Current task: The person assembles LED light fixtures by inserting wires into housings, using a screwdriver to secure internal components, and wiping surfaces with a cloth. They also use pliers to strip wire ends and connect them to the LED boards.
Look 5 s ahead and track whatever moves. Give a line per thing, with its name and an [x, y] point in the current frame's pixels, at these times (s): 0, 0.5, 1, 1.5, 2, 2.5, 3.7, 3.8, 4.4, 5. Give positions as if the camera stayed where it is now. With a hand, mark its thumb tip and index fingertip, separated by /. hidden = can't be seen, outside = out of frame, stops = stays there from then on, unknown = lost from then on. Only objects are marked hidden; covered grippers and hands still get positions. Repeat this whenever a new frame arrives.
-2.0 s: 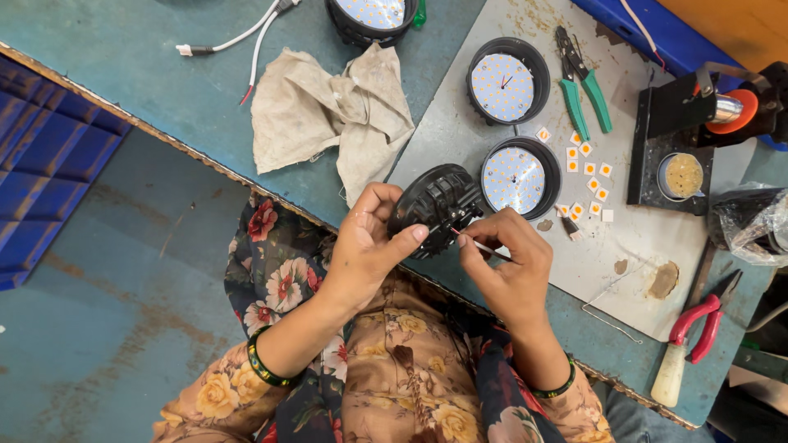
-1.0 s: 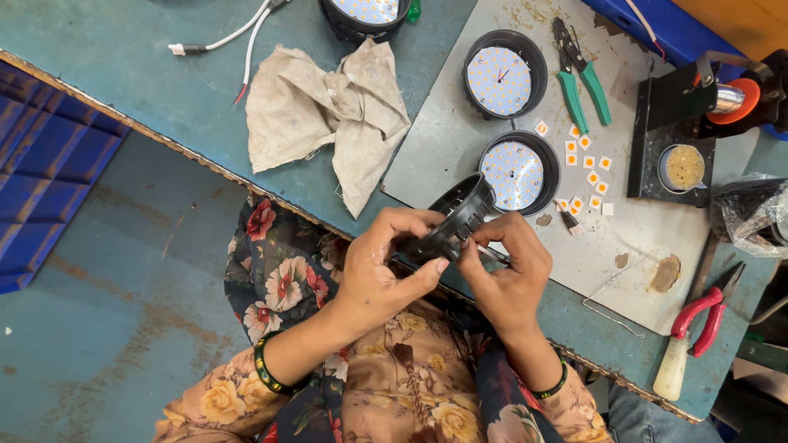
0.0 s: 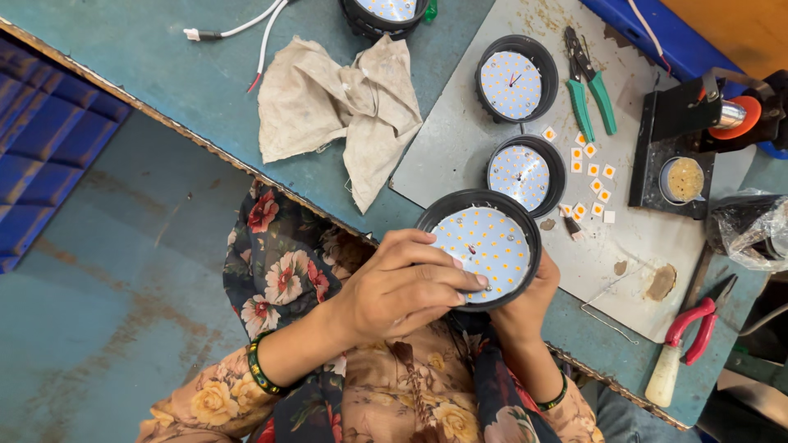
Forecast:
round black LED housing: [478, 249] [466, 231] [471, 234] [458, 209] [448, 208] [453, 215] [463, 149] [462, 151] [470, 131] [470, 131]
round black LED housing: [385, 9] [385, 9] [385, 9] [385, 9] [385, 9] [385, 9] [385, 9] [385, 9] [385, 9] outside
plain beige wiping cloth: [341, 113] [341, 113] [341, 113] [341, 113] [344, 100] [360, 119] [335, 107] [333, 106] [365, 136] [366, 124]
short white cable with connector: hidden hidden hidden [477, 262] [477, 257] hidden [464, 222] [463, 223] [470, 204] [470, 204]
left hand: [455, 305]/[451, 297] [443, 291]/[437, 278] [445, 293]/[436, 281] [432, 255]/[432, 250] [392, 139]/[386, 128] [431, 210]/[433, 203] [349, 153]/[353, 142] [350, 158]/[357, 149] [356, 27]/outside outside
right hand: [486, 266]/[497, 248] [482, 267]/[479, 260] [486, 264]/[485, 255] [491, 233]/[483, 199] [481, 222]/[474, 189] [477, 224]/[481, 184] [472, 216]/[477, 172] [482, 232]/[490, 184] [478, 240]/[458, 253] [393, 195]/[386, 177]

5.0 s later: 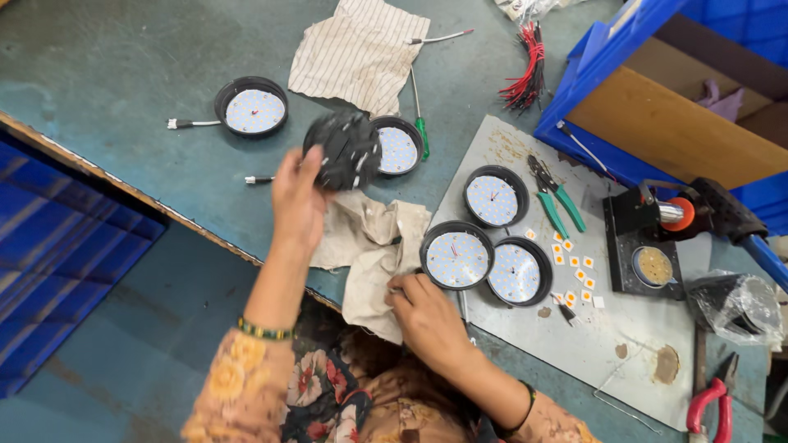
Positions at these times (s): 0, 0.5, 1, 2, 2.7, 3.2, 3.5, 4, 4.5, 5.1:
round black LED housing: [457, 256] [457, 256] [457, 256] [457, 256] [457, 256] [457, 256] [457, 256] [457, 256] [447, 237] [451, 179]
round black LED housing: [342, 151] [339, 200] [343, 202] [393, 244] [392, 243] [385, 241] [380, 244] [377, 251] [344, 246] [362, 231]
plain beige wiping cloth: [373, 256] [327, 245] stops
green-handled screwdriver: [419, 114] [419, 114] [407, 113] [425, 131] [414, 127] [460, 121] [503, 148] [457, 257] [437, 228] [471, 238]
left hand: [313, 152]/[317, 152] [321, 197]/[323, 193] [339, 204]/[330, 196] [382, 279]/[384, 274] [382, 277]/[386, 271] [377, 274]/[379, 269] [387, 283]/[387, 251] [394, 289]/[396, 250] [351, 263]/[322, 243] [360, 242]/[346, 221]
right hand: [393, 307]/[386, 293] [419, 150]/[424, 141] [414, 127]/[416, 121] [442, 135]/[448, 134] [425, 153]/[436, 136] [453, 126]/[462, 120] [480, 202]/[485, 203] [446, 307]/[456, 286] [459, 276]/[469, 262] [489, 285]/[485, 251]

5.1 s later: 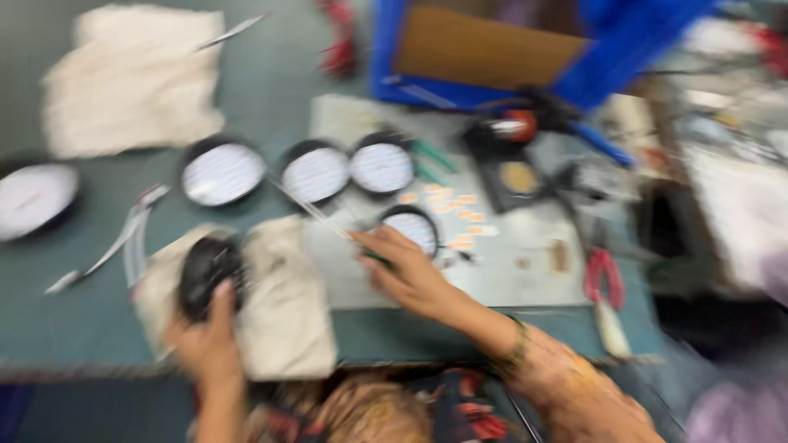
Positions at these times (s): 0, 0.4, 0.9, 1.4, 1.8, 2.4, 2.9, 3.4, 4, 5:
round black LED housing: [212, 278] [193, 289] [199, 285] [201, 286] [203, 289] [211, 288] [211, 288] [215, 289] [231, 292] [222, 290]
green-handled screwdriver: [335, 226] [296, 315] [299, 321] [299, 321] [300, 323] [325, 317] [310, 324] [314, 318] [321, 320] [323, 319]
left hand: [225, 285]/[201, 271] [186, 281]/[185, 281] [196, 282]/[194, 277] [198, 282]/[196, 277] [201, 287]/[198, 278] [219, 289]/[210, 303] [225, 294]/[210, 301] [229, 296]/[212, 306] [242, 299]/[218, 304] [238, 297]/[214, 305]
right hand: [370, 264]/[352, 234] [339, 338]/[321, 321] [343, 343]/[323, 326] [343, 343]/[324, 325] [345, 345]/[327, 328] [366, 326]/[348, 319] [355, 336]/[342, 320] [367, 337]/[340, 326] [353, 331]/[340, 312] [348, 332]/[355, 320]

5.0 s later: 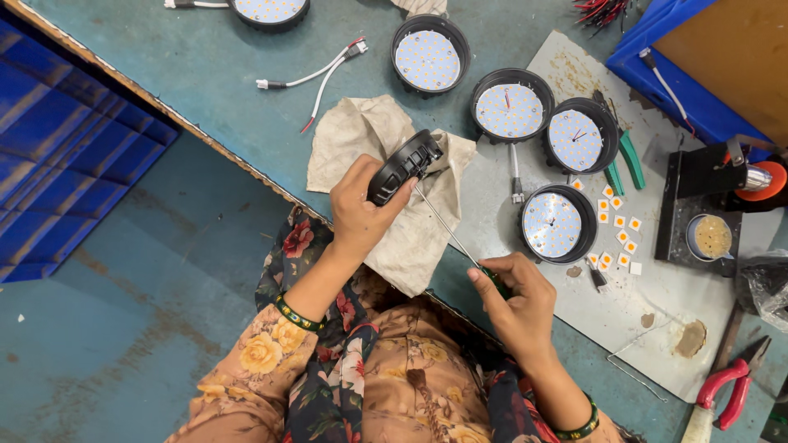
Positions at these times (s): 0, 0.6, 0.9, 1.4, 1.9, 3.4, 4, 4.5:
round black LED housing: [404, 167] [364, 139] [365, 147] [343, 143] [235, 195] [395, 190] [415, 205] [437, 206]
green-handled screwdriver: [463, 249] [495, 264] [461, 196] [427, 160] [453, 172] stops
short white cable with connector: [325, 81] [325, 81] [325, 81] [325, 81] [325, 81] [518, 194] [476, 250] [497, 255]
left hand: [412, 181]/[390, 176] [374, 143]/[362, 136] [368, 141]/[362, 138] [329, 141]/[329, 130] [195, 200]/[203, 182] [382, 183]/[386, 171] [403, 189]/[404, 178] [434, 230]/[419, 206]
right hand: [473, 274]/[484, 268] [508, 295]/[516, 288] [480, 241]/[483, 221] [437, 184]/[434, 162] [354, 64]/[337, 59] [486, 188]/[486, 179] [486, 217]/[479, 216] [465, 240]/[470, 248]

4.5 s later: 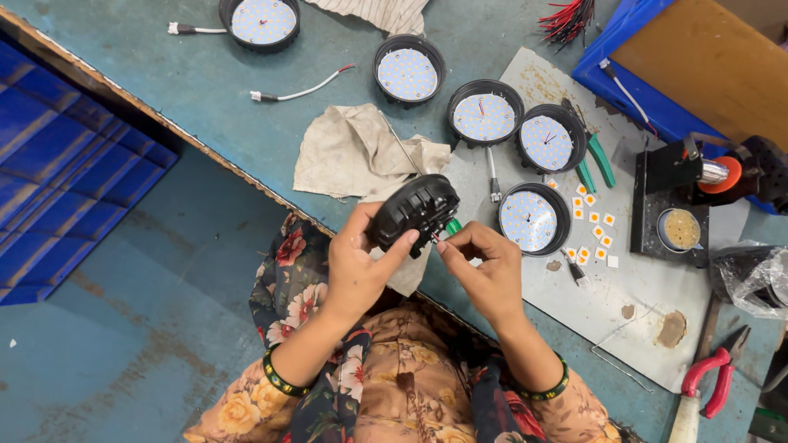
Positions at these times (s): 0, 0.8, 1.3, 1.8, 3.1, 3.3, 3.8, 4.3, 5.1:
round black LED housing: [414, 214] [428, 227] [427, 227] [430, 229] [426, 223] [421, 220] [416, 226] [417, 230] [428, 235]
short white cable with connector: [474, 260] [454, 262] [460, 293] [456, 296] [464, 288] [461, 290] [460, 293] [459, 296] [457, 307]
left hand: [411, 236]/[397, 215] [420, 256]/[408, 232] [415, 258]/[401, 237] [420, 255]/[400, 246] [418, 248]/[400, 230] [417, 247]/[398, 228] [423, 249]/[398, 231] [422, 253]/[397, 236] [431, 263]/[403, 253]
right hand: [443, 247]/[448, 255] [446, 250]/[448, 256] [444, 251]/[444, 254] [446, 255]/[439, 249] [447, 247]/[443, 254] [443, 247]/[437, 254] [443, 252]/[436, 260] stops

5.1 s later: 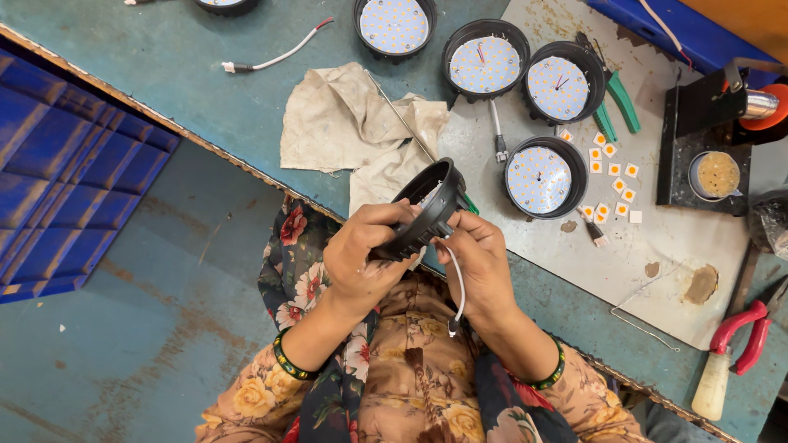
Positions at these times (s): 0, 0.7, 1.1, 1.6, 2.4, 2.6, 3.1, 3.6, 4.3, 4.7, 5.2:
round black LED housing: [420, 209] [417, 214] [415, 214] [393, 195] [402, 210] [403, 214] [406, 214] [334, 176] [364, 179] stops
green-handled screwdriver: [421, 145] [421, 145] [421, 145] [421, 145] [421, 145] [421, 145] [421, 145] [417, 150] [468, 182] [475, 252] [472, 257]
short white cable with connector: [461, 281] [460, 284] [461, 283] [464, 234] [454, 247] [458, 251] [461, 258] [485, 268] [513, 279] hidden hidden
left hand: [426, 239]/[392, 233] [425, 245]/[388, 236] [420, 244]/[387, 234] [393, 213]/[373, 190] [412, 237]/[385, 219] [414, 237]/[388, 220] [414, 236]/[389, 218] [343, 189]/[318, 170] [368, 192]/[356, 174] [370, 190]/[357, 176] [377, 195]/[361, 179]
right hand: [442, 231]/[436, 231] [439, 230]/[426, 220] [437, 230]/[425, 222] [442, 237]/[443, 230] [429, 230]/[438, 228] [431, 230]/[440, 231] [430, 236]/[442, 236] [442, 206]/[449, 200] [499, 226]/[497, 222] [525, 293]/[520, 289] [519, 298]/[521, 291]

